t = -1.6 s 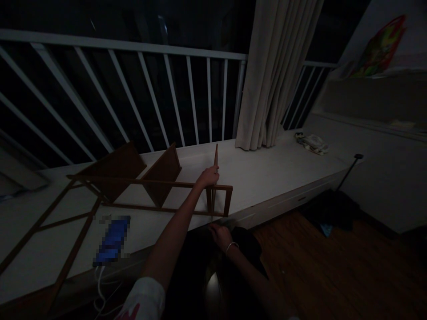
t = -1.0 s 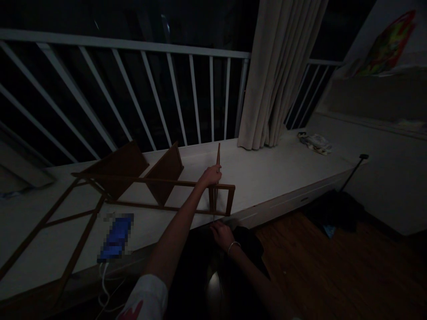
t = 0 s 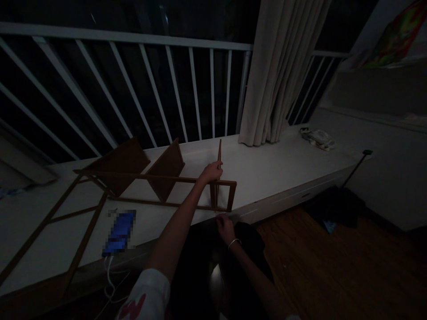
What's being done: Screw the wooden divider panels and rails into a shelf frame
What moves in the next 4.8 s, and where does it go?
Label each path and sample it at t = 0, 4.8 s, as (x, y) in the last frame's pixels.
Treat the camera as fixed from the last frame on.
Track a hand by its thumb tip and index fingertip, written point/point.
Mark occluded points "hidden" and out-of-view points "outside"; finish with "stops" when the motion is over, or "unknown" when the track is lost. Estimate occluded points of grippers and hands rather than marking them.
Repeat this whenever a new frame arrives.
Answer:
small wooden divider panel: (217, 173) (209, 159)
left hand: (220, 170)/(222, 164) (215, 161)/(216, 166)

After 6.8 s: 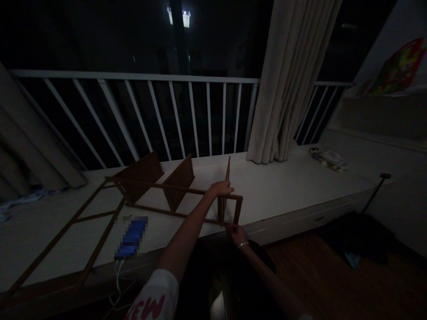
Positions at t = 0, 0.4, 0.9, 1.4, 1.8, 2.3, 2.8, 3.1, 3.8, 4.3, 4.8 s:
small screwdriver: (229, 228) (233, 222) (233, 223) (230, 225) (230, 229) (228, 231) (227, 232) (227, 233) (228, 230) (226, 234) (225, 239)

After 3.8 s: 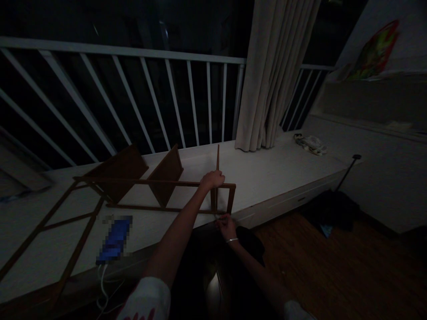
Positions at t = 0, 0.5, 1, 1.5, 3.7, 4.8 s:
small screwdriver: (218, 220) (216, 225) (216, 229) (219, 228) (216, 222) (218, 221)
right hand: (219, 221)/(220, 219) (217, 224)/(217, 225) (215, 228)/(215, 234) (217, 223)/(216, 225) (217, 224)/(216, 223) (219, 223)/(219, 222)

